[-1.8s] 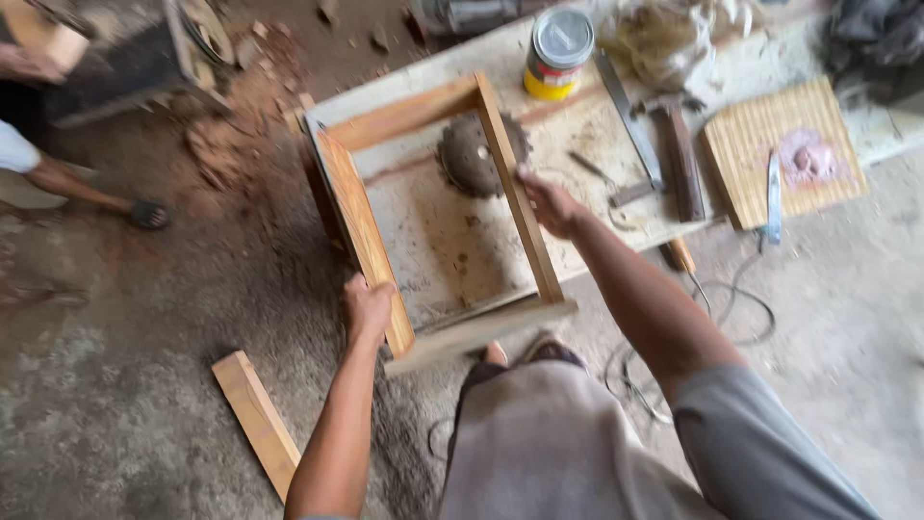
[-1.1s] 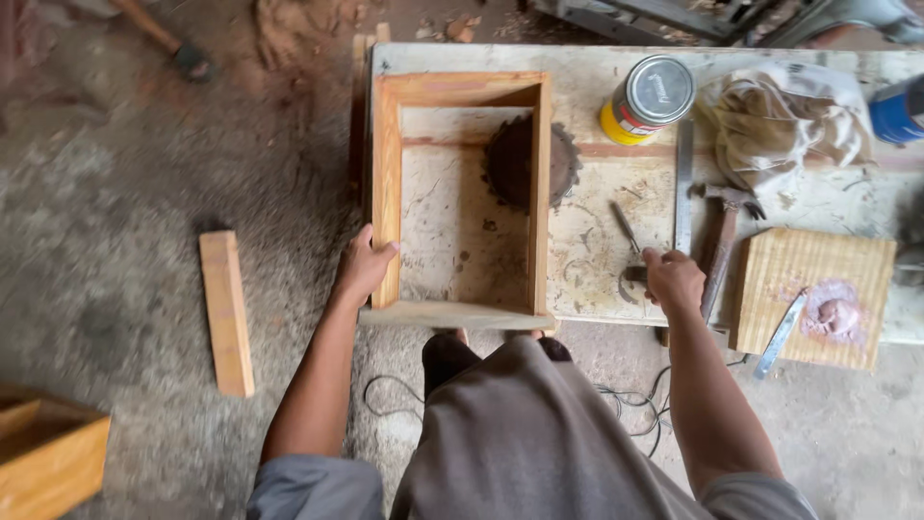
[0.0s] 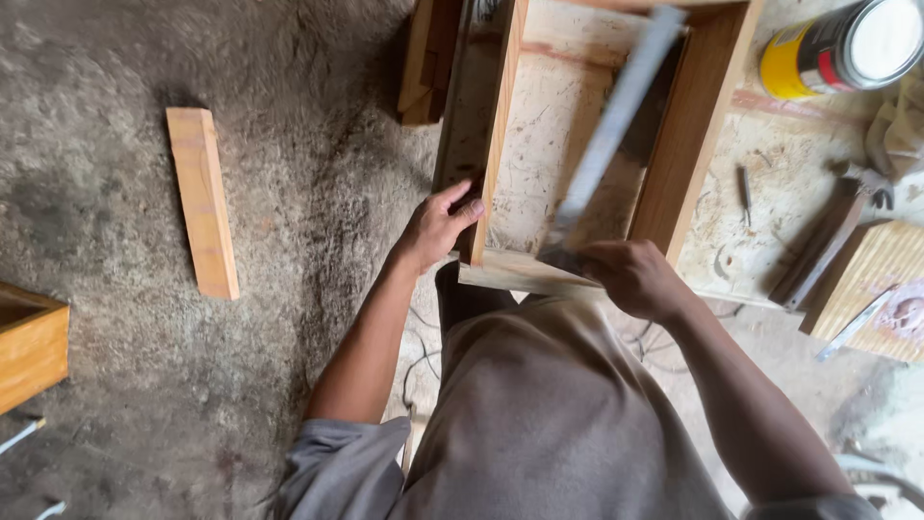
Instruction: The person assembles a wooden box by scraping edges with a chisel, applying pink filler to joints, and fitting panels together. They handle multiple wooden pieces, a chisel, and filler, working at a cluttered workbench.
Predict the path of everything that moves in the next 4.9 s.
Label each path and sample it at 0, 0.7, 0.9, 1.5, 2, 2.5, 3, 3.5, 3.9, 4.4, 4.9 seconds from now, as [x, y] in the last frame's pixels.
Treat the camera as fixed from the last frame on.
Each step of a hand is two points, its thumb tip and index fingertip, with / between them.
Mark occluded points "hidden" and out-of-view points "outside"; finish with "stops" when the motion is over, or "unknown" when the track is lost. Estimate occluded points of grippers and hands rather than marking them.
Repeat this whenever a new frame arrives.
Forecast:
wooden drawer box frame: [595, 137] [559, 116] [563, 126] [609, 156] [624, 160] [696, 156] [755, 271] [632, 305] [718, 290] stops
metal try square: [606, 144] [504, 149] [506, 152] [774, 194] [810, 187] stops
steel putty knife: [858, 322] [858, 322] [858, 322] [858, 322] [858, 322] [858, 322] [858, 322] [858, 322] [824, 320] [845, 340] [872, 340]
left hand: [484, 198]/[466, 176] [485, 199]/[468, 179] [485, 199]/[467, 179] [516, 145]/[469, 114] [501, 122]/[484, 93] [532, 108]/[509, 76] [501, 226]/[491, 225] [449, 235]/[441, 209] [469, 267]/[452, 219] [421, 355]/[400, 331] [451, 307]/[433, 283]
right hand: [589, 258]/[580, 256] [518, 252]/[508, 251] [518, 252]/[509, 253] [719, 290]/[705, 283] [716, 234]/[727, 228] [712, 225]/[712, 239] [679, 281]/[682, 281] [697, 327]/[720, 308] [831, 355]/[839, 364] [850, 383]/[854, 362] [875, 383]/[878, 367]

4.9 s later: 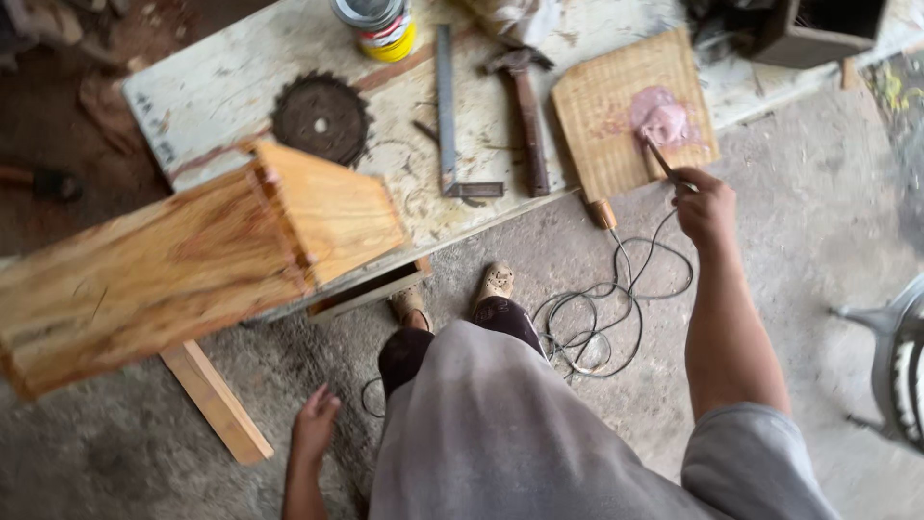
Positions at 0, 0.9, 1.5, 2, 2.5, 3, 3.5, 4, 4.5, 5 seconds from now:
wooden drawer box frame: [195, 267] [239, 312] [243, 311] [239, 317] [238, 319] [251, 314] [244, 315] stops
steel putty knife: [663, 162] [251, 386] [207, 408] [169, 410] [144, 414] [186, 383] [155, 413] [159, 402] [115, 435] [253, 396]
left hand: [335, 399]/[322, 391] [202, 416]/[120, 321] [211, 406]/[113, 319] [205, 411]/[115, 320] [199, 413]/[114, 318] [215, 406]/[124, 321] [211, 405]/[110, 323] [205, 408]/[113, 321] [201, 411]/[116, 318] [206, 403]/[110, 318]
right hand: [680, 193]/[670, 179] [234, 452]/[219, 438] [160, 491]/[162, 472] [125, 514]/[114, 468] outside/[100, 477] [139, 454]/[137, 432] [113, 494]/[94, 473] outside/[107, 467] outside/[47, 485] [207, 478]/[208, 436]

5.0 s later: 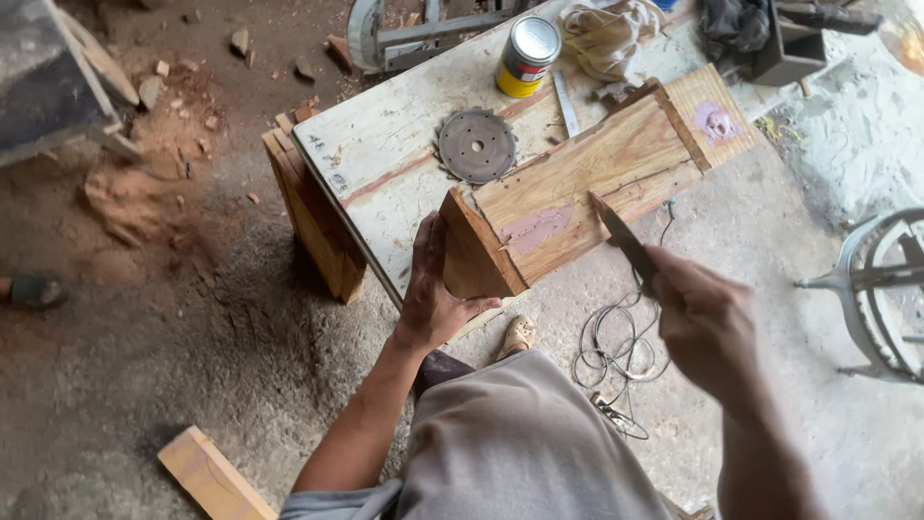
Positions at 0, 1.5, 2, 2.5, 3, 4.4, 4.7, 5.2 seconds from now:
wooden drawer box frame: [573, 191] [576, 185] [567, 203] [561, 214] [554, 210] [324, 335] [391, 301] [464, 237]
steel putty knife: [625, 241] [542, 217] [534, 278] [519, 283] [510, 311] [681, 144] [718, 142] [651, 182]
left hand: [503, 307]/[439, 217] [503, 308]/[426, 223] [483, 328]/[417, 239] [485, 331]/[419, 242] [482, 325]/[417, 241] [442, 377]/[395, 382] [429, 361]/[406, 357] [440, 317]/[430, 292]
right hand: [656, 281]/[634, 256] [604, 207]/[578, 202] [591, 314]/[572, 286] [545, 349]/[537, 313] [553, 346]/[533, 309] [697, 155]/[689, 147] [726, 159]/[715, 148] [693, 209]/[685, 189]

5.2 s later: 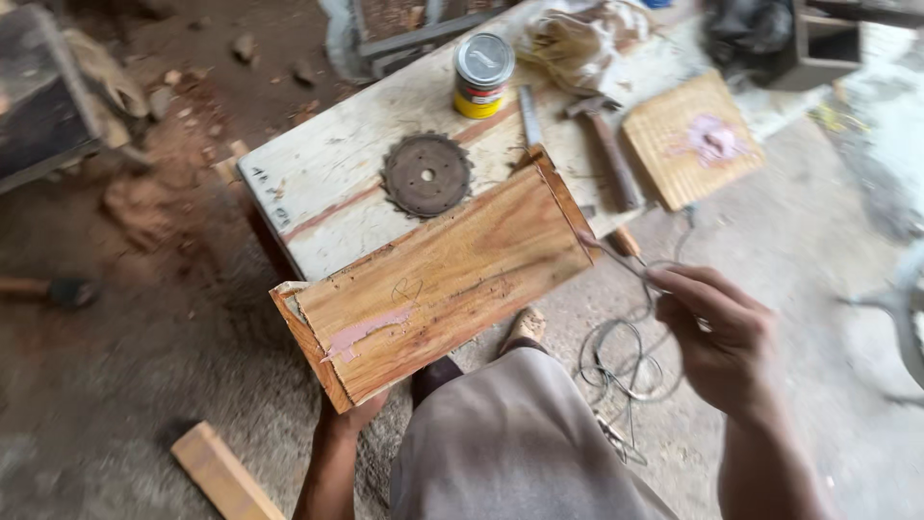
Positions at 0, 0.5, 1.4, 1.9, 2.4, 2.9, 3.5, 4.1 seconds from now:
wooden drawer box frame: [436, 279] [448, 269] [461, 271] [462, 268] [462, 275] [466, 276] [471, 273] [475, 272]
steel putty knife: [624, 261] [608, 296] [553, 310] [525, 318] [592, 308] [615, 328] [550, 339] [480, 342]
left hand: [398, 357]/[391, 332] [392, 337]/[388, 315] [404, 341]/[351, 300] [402, 336]/[356, 298] [403, 333]/[345, 297] [405, 333]/[346, 296] [414, 343]/[342, 297] [415, 336]/[350, 295]
right hand: [667, 300]/[658, 277] [633, 359]/[628, 335] [631, 370]/[614, 343] [563, 390]/[544, 355] [618, 359]/[598, 333] [633, 367]/[618, 334] [571, 396]/[568, 368] [497, 418]/[498, 384]

